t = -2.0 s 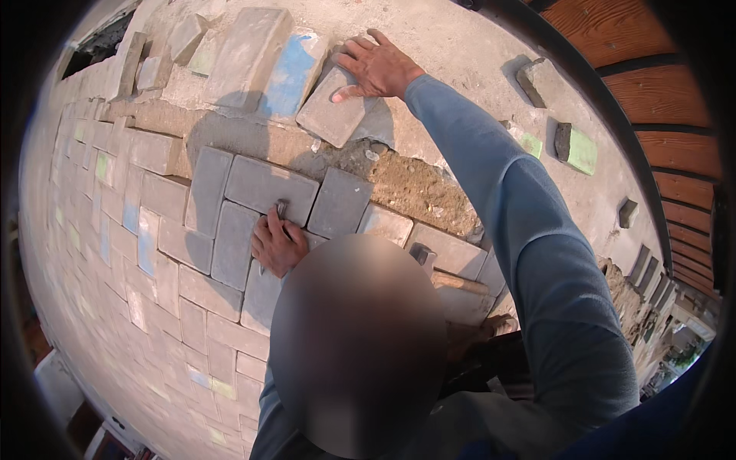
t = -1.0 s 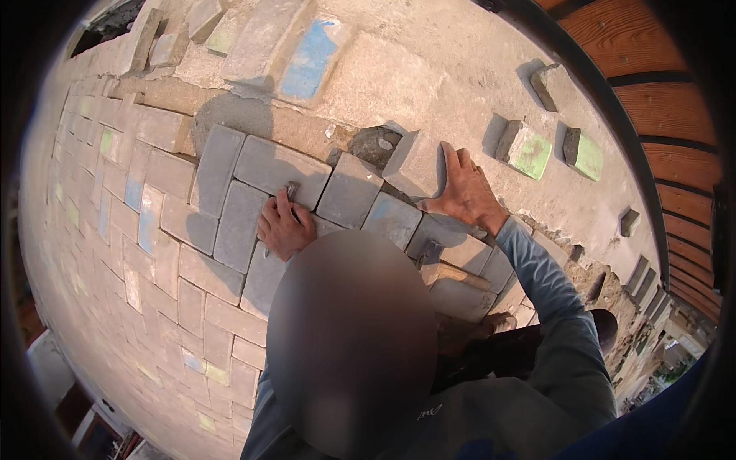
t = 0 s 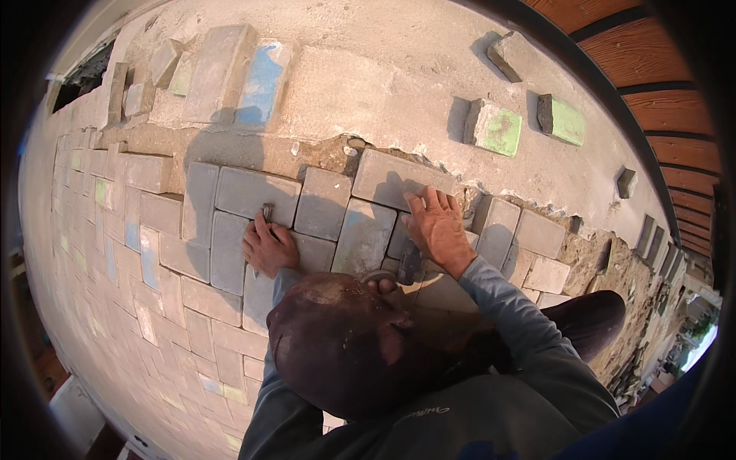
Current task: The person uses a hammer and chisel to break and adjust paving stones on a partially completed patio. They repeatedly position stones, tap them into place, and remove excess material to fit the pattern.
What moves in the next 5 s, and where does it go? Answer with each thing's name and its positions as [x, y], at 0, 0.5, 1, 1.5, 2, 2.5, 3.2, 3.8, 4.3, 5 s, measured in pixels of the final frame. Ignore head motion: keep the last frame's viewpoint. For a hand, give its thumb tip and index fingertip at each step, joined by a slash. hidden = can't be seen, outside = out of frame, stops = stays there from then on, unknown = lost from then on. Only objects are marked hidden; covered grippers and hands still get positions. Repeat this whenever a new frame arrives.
wooden-handled hammer: [423, 267] [431, 269] [461, 212] [423, 203] [504, 224] [472, 204] [440, 187] [402, 211] [406, 204] [403, 202]
left hand: [273, 225]/[258, 211] [273, 226]/[257, 212] [333, 170]/[326, 150] [326, 175]/[318, 156] [379, 165]/[357, 149] [374, 167]/[358, 147] [309, 175]/[299, 166] stops
right hand: [408, 227]/[413, 196] [445, 284]/[450, 272] [444, 234]/[457, 223] [416, 227]/[432, 224] [494, 228]/[485, 240] [460, 234]/[468, 232] [436, 220]/[447, 217] [403, 227]/[416, 223] stops

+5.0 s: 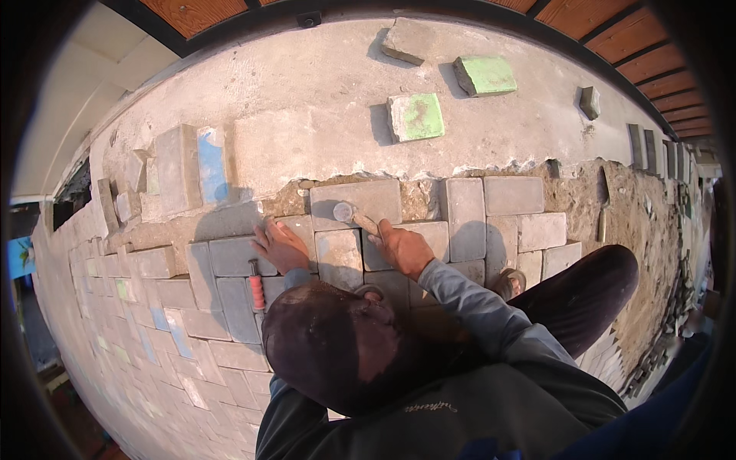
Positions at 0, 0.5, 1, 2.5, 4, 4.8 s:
wooden-handled hammer: [360, 220] [435, 260] [445, 257] [437, 255] [448, 264] [448, 263]
square green and white paver piece: [415, 117] [415, 117] [413, 120] [434, 202] [429, 203] [370, 138]
left hand: [282, 224]/[270, 218] [282, 226]/[270, 220] [282, 225]/[269, 219] [281, 225]/[270, 219] [430, 232]/[433, 178] [353, 156]/[378, 113]
right hand: [373, 240]/[387, 234] [451, 271]/[462, 256] [412, 148]/[393, 106] [441, 268]/[448, 251] [448, 281]/[452, 277] [447, 285]/[447, 283]

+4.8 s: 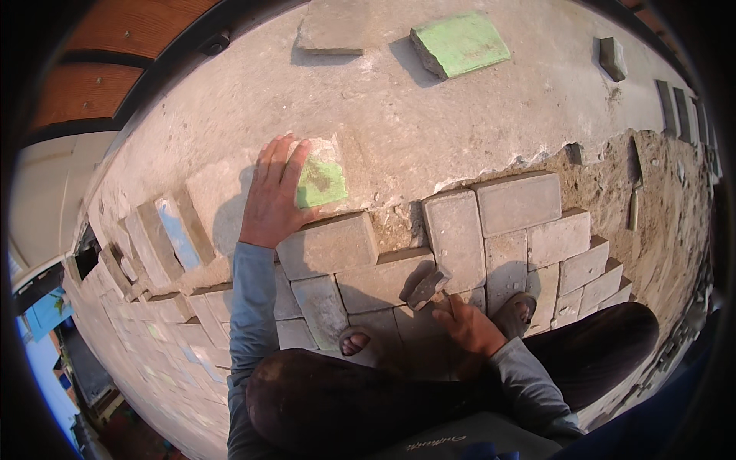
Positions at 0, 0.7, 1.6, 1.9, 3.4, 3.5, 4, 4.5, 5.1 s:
wooden-handled hammer: [437, 299] [439, 296] [476, 319] [487, 316] [466, 290] [525, 380] [530, 321] [524, 324] [540, 350]
chisel with red grip: [257, 331] [258, 329] [377, 239] [416, 232] [401, 213] [405, 206] [404, 213] [412, 223] [414, 215]
square green and white paver piece: [316, 175] [296, 168] stops
left hand: [304, 200]/[311, 146] [257, 313]/[243, 316] [406, 226]/[397, 201] [452, 235]/[444, 228] [436, 192]/[420, 201] [435, 187]/[421, 194] [434, 192]/[420, 200] [441, 202]/[429, 206] [439, 199]/[427, 203]
right hand: [438, 320]/[441, 315] [441, 308]/[456, 300] [476, 323]/[479, 332] [494, 321]/[487, 320] [462, 290]/[472, 284] [515, 353]/[516, 330] [517, 326]/[522, 296] [506, 325]/[510, 314] [509, 326]/[517, 332]

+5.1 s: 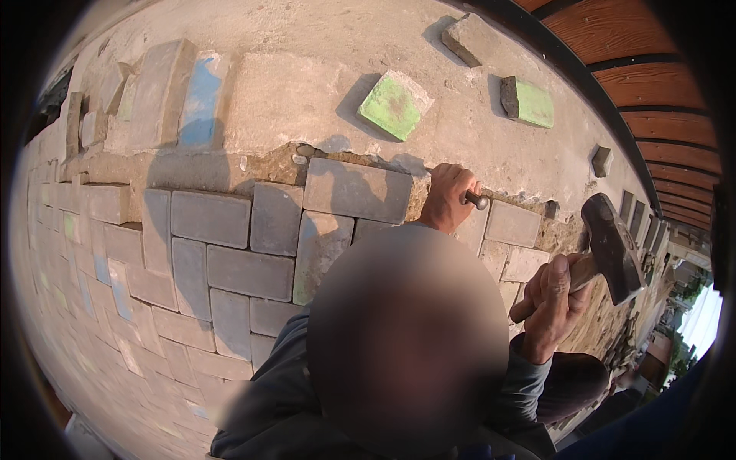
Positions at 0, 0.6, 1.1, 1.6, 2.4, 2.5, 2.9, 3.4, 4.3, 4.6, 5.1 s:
wooden-handled hammer: [590, 266] [643, 295] [580, 251] [517, 258] [590, 339] [496, 255] [618, 341] [636, 338] [496, 242] [559, 261] [632, 332]
chisel with red grip: [461, 192] [459, 187] [458, 191] [456, 206] [452, 202] [451, 201] [452, 200] [451, 197] [451, 200] [470, 242] [478, 205]
left hand: [474, 191]/[468, 190] [477, 184]/[468, 184] [474, 186]/[465, 187] [467, 207]/[466, 203] [461, 205]/[463, 201] [462, 206]/[463, 201] [464, 202]/[462, 196] [460, 202]/[460, 195] [464, 202]/[460, 195] [477, 244]/[482, 237] [485, 212]/[490, 206]
right hand: [557, 265]/[556, 275] [621, 272]/[603, 287] [545, 257]/[543, 264] [490, 271]/[494, 280] [558, 276]/[551, 291] [470, 249]/[478, 261] [588, 273]/[572, 293] [612, 280]/[599, 295] [472, 265]/[480, 267] [534, 272]/[536, 274] [613, 320]/[591, 309]

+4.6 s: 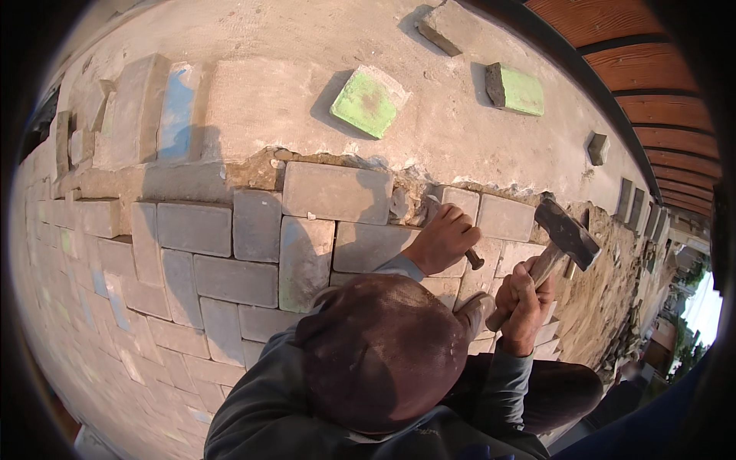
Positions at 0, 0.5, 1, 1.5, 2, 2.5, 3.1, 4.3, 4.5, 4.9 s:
wooden-handled hammer: [552, 255] [632, 335] [642, 355] [644, 330] [642, 330] [649, 333] [649, 348] [543, 280] [543, 246] [498, 247]
chisel with red grip: [458, 236] [465, 197] [461, 193] stops
left hand: [466, 238]/[471, 231] [473, 204]/[478, 197] [467, 200]/[474, 193] [470, 196]/[474, 193] stops
right hand: [525, 268]/[528, 269] [611, 323]/[586, 309] [619, 325]/[590, 314] [617, 297]/[593, 306] [612, 293]/[592, 301] [622, 293]/[605, 304] [626, 293]/[610, 308] [530, 254]/[529, 271] [515, 265]/[520, 274] [489, 249]/[496, 262]

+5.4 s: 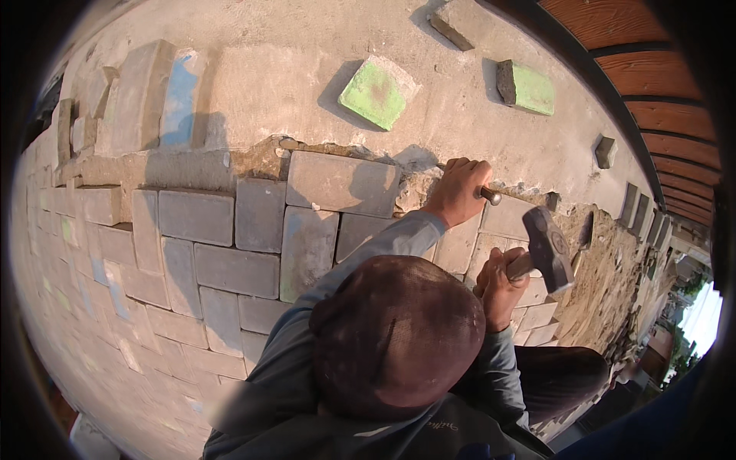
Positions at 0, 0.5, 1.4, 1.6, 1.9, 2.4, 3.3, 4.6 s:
wooden-handled hammer: [531, 260] [621, 347] [606, 266] [659, 370] [536, 241] [508, 243] [684, 345] [678, 358]
right hand: [532, 253]/[527, 274] [616, 268]/[600, 286] [559, 282]/[561, 293] [662, 299]/[640, 319] [504, 272]/[510, 282] [478, 258]/[486, 266] [668, 300]/[647, 321] [676, 281]/[664, 297]

